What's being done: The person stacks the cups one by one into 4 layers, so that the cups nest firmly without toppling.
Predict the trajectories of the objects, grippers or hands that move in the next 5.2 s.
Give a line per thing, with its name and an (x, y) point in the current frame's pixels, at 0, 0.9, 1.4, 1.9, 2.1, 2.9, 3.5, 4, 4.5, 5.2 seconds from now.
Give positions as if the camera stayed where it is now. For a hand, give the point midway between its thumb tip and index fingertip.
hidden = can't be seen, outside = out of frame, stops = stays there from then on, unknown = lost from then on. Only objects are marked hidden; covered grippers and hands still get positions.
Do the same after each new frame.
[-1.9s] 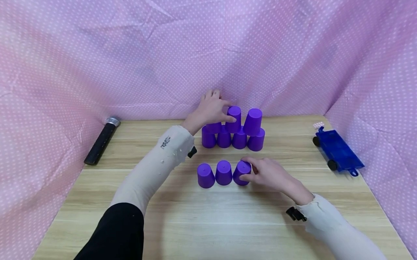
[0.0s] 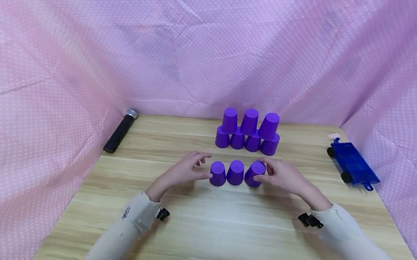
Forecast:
purple plastic cup: (255, 174) (265, 153) (269, 128) (269, 112) (268, 108) (265, 103) stops
left hand: (211, 166) (215, 173) stops
right hand: (254, 173) (263, 152) (269, 126) (268, 106) (267, 102) (264, 95) stops

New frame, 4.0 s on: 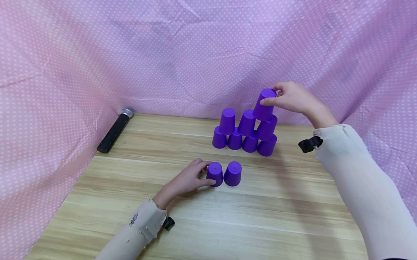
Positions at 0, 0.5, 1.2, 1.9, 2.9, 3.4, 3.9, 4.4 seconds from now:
purple plastic cup: (214, 174) (214, 174) (214, 174) (209, 163) (224, 108) (233, 100) (239, 99) (240, 100)
left hand: (214, 176) (214, 175) (214, 175) (209, 163) (221, 112) (232, 101) (240, 99) (241, 99)
right hand: (264, 97) (264, 97) (266, 94) (284, 99) (228, 172) stops

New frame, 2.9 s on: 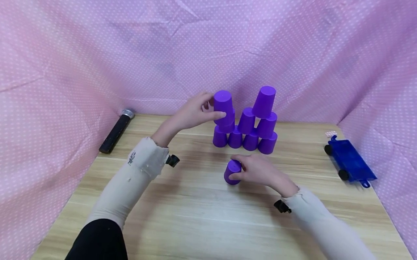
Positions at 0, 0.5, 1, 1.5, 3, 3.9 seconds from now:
purple plastic cup: (223, 107) (232, 99) (238, 97) stops
left hand: (220, 111) (231, 100) (238, 97) (240, 98) (240, 99) (216, 118)

